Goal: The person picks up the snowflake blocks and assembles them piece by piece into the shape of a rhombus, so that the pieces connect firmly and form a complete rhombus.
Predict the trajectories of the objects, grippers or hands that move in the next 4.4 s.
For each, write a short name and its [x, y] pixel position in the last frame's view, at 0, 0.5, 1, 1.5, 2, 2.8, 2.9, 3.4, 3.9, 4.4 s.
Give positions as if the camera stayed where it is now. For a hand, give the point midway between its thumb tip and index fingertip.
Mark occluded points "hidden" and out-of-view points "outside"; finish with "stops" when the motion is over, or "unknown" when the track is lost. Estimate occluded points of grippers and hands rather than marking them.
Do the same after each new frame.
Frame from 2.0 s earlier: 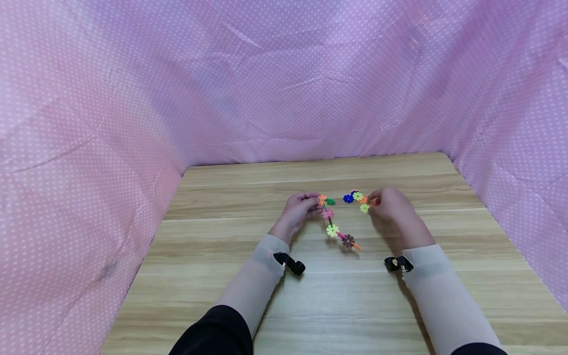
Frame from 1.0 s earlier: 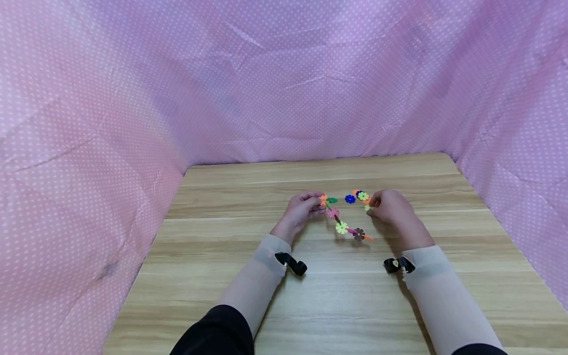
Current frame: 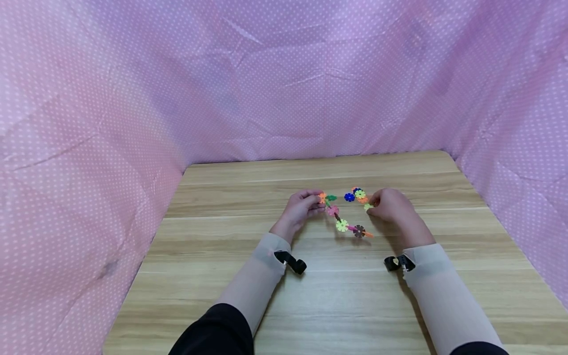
yellow-green snowflake block: [367, 207] [353, 203] [345, 201] [342, 204] [342, 201] stops
orange snowflake block: hidden hidden hidden hidden hidden [377, 200] [377, 201] [373, 202] [354, 198] [350, 198]
right hand: [369, 209] [356, 200] [347, 201] [344, 202] [344, 196] [379, 200] [378, 201] [374, 201] [356, 198] [350, 201]

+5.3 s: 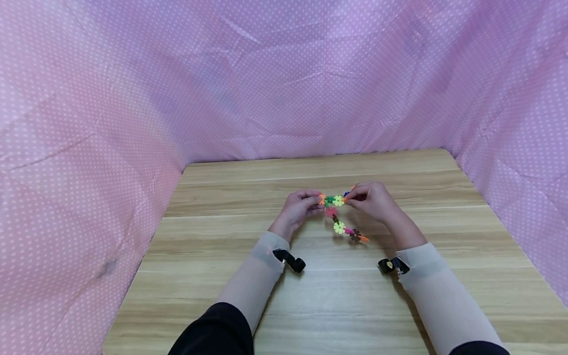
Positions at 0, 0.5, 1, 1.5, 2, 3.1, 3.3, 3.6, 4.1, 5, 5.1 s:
yellow-green snowflake block: [338, 200] [336, 197] [337, 197] [336, 197] [335, 196] [336, 196] [336, 197] [336, 197] [333, 205] [327, 211] [327, 211]
orange snowflake block: [346, 200] [344, 197] [345, 197] [345, 196] [344, 195] [344, 196] [345, 197] [344, 197] [341, 202] [333, 206] [333, 206]
yellow-green snowflake block: hidden [358, 196] [363, 203] [357, 202] [354, 196] [353, 197] [353, 196] [352, 197] [349, 200] [340, 202] [340, 202]
right hand: [345, 202] [359, 198] [363, 204] [361, 199] [358, 193] [356, 194] [356, 194] [354, 194] [350, 198] [364, 199] [364, 203]

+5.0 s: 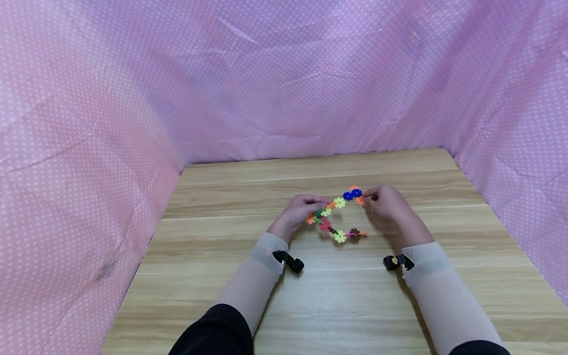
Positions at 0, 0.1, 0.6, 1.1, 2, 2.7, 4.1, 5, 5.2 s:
orange snowflake block: [359, 200] [360, 200] [362, 205] [349, 201] [345, 203] stops
blue snowflake block: [348, 195] [348, 195] [348, 195] [348, 195] [348, 195] [348, 195] [357, 204] [351, 203] [350, 203]
right hand: [363, 199] [363, 203] [362, 206] [352, 202] [344, 205] [348, 203] [360, 203] [354, 203] [354, 203]

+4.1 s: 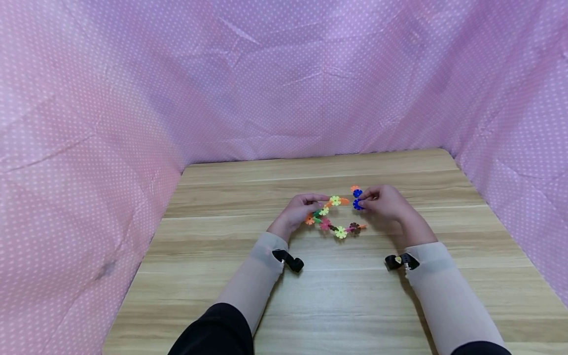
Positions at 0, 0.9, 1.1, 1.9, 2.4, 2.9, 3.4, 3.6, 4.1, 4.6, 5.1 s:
yellow-green snowflake block: [324, 210] [324, 211] [324, 212] [324, 213] [319, 226] stops
orange snowflake block: [328, 204] [329, 205] [328, 205] [329, 206] [326, 213] [323, 220] stops
orange snowflake block: [343, 201] [344, 201] [343, 201] [343, 201] [335, 209] [333, 209] stops
blue snowflake block: [358, 204] [351, 203] [351, 203] [351, 203] [342, 208] stops
blue snowflake block: [358, 193] [358, 193] [358, 193] [358, 193] [358, 193] [358, 195] [368, 203] [369, 203] [369, 199] [348, 205] [347, 205]
orange snowflake block: [355, 188] [355, 188] [355, 188] [355, 188] [355, 188] [355, 188] [361, 202] [362, 205] [362, 204] hidden hidden
left hand: [325, 203] [325, 203] [325, 204] [326, 205] [333, 209] [331, 212] stops
right hand: [360, 204] [355, 203] [355, 203] [353, 201] [344, 205] [354, 197] [364, 204] [365, 206] [366, 205] [350, 208] [348, 206]

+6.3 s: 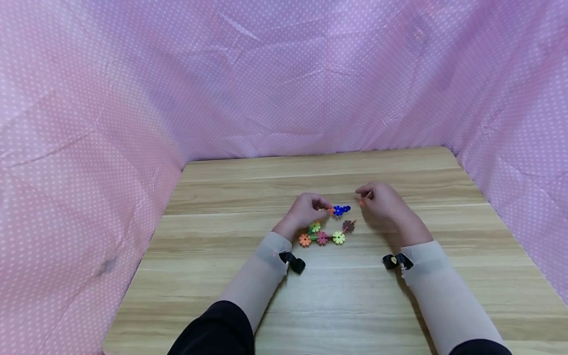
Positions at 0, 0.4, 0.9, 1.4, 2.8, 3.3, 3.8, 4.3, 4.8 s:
multicolored snowflake block chain: [336, 238] [336, 238] [336, 239] [335, 239] [337, 239] [349, 238] [359, 237] stops
yellow-green snowflake block: [315, 227] [315, 229] [314, 230] [314, 230] [315, 229] [326, 238] [344, 250] [349, 255] [347, 254]
orange snowflake block: hidden hidden hidden hidden hidden [326, 228] [339, 243] [341, 248] [340, 247]
yellow-green snowflake block: hidden hidden hidden hidden hidden [331, 219] [333, 237] stops
orange snowflake block: [330, 211] [331, 213] [330, 213] [330, 214] [329, 211] [332, 220] [334, 229] [333, 234] [332, 233]
blue snowflake block: [338, 211] [338, 214] [337, 214] [337, 215] [336, 212] [339, 213] [335, 222] stops
blue snowflake block: [346, 208] [346, 211] [345, 211] [345, 213] [344, 209] [343, 208] [336, 215] [332, 219] [332, 219]
orange snowflake block: [362, 202] [366, 203] [356, 209] [353, 212] [351, 210] [347, 206] [336, 209] [332, 212] [332, 213]
right hand: [359, 198] [366, 205] [357, 206] [356, 211] [354, 207] [350, 218] [343, 217] [340, 220] [338, 219]

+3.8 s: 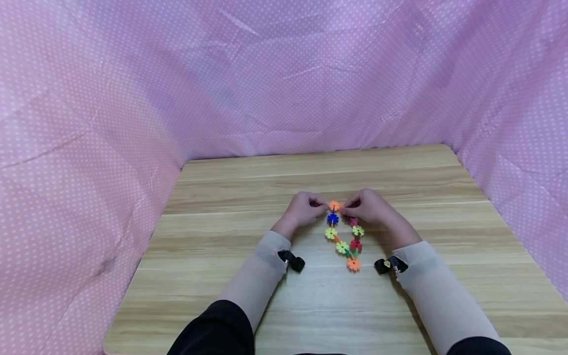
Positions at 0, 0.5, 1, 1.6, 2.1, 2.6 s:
yellow-green snowflake block: [342, 248] [346, 252] [345, 251] [341, 249] [334, 251] [329, 252]
orange snowflake block: [336, 240] [339, 245] [338, 244] [336, 241] [328, 243] [324, 244]
yellow-green snowflake block: [331, 234] [332, 239] [331, 238] [328, 235] [324, 236] [320, 237]

